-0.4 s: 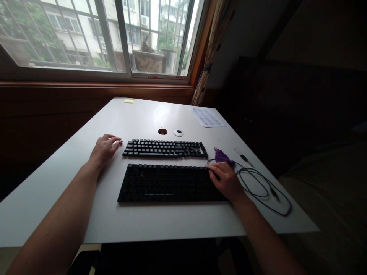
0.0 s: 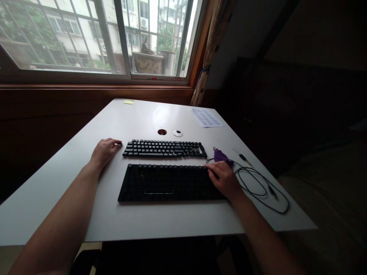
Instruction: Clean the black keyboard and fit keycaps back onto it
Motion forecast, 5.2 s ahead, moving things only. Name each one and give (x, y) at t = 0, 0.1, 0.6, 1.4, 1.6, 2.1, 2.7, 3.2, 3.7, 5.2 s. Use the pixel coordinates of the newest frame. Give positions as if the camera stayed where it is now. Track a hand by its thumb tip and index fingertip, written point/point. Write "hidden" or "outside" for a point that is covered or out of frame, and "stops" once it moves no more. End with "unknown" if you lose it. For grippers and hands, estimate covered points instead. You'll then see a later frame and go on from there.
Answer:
small black keycap: (121, 144) (121, 144) (120, 143) (129, 169) stops
left hand: (120, 145)/(122, 144) (120, 146)/(121, 144) (122, 144)/(121, 143) (126, 174)/(127, 173) (126, 176)/(127, 175) (126, 175)/(125, 174) (126, 175)/(126, 172) (126, 176)/(128, 176) (124, 178)/(127, 176) (123, 177)/(129, 172)

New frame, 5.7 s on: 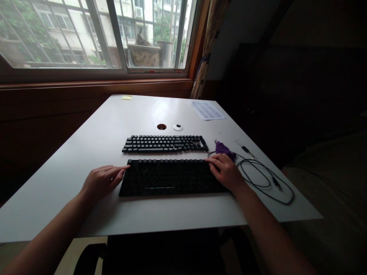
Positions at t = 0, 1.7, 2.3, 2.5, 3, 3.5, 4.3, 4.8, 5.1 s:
right hand: (211, 164)/(205, 160) (194, 176)/(194, 178) (201, 187)/(202, 190) (208, 210)/(209, 210) (217, 224)/(212, 224) (216, 181)/(212, 183) (215, 168)/(209, 165) stops

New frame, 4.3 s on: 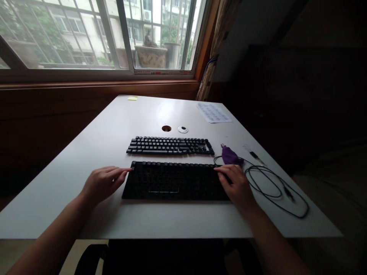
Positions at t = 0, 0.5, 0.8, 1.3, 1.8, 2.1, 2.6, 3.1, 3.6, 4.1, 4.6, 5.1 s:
small black keycap: (137, 138) (137, 138) (137, 138) (137, 138) (137, 138) (137, 138) (133, 137) (127, 136) (127, 136) (123, 136) (135, 160) (138, 167)
left hand: (124, 175)/(130, 170) (126, 175)/(132, 168) (127, 174)/(133, 168) (127, 174)/(133, 168) (124, 145)/(127, 142) (134, 137)/(136, 136) (133, 138)/(135, 137) (124, 137)/(125, 133) (129, 137)/(129, 136) (125, 138)/(125, 135) (132, 164)/(136, 157) (134, 170)/(138, 165)

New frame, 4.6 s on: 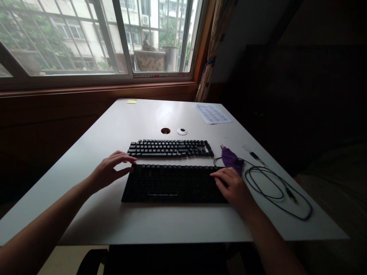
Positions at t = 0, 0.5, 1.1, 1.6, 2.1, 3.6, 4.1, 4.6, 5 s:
small black keycap: (134, 164) (137, 170) stops
left hand: (131, 168)/(135, 161) (133, 174)/(137, 169) (134, 173)/(137, 169) (134, 175)/(138, 174) (129, 175)/(139, 170) stops

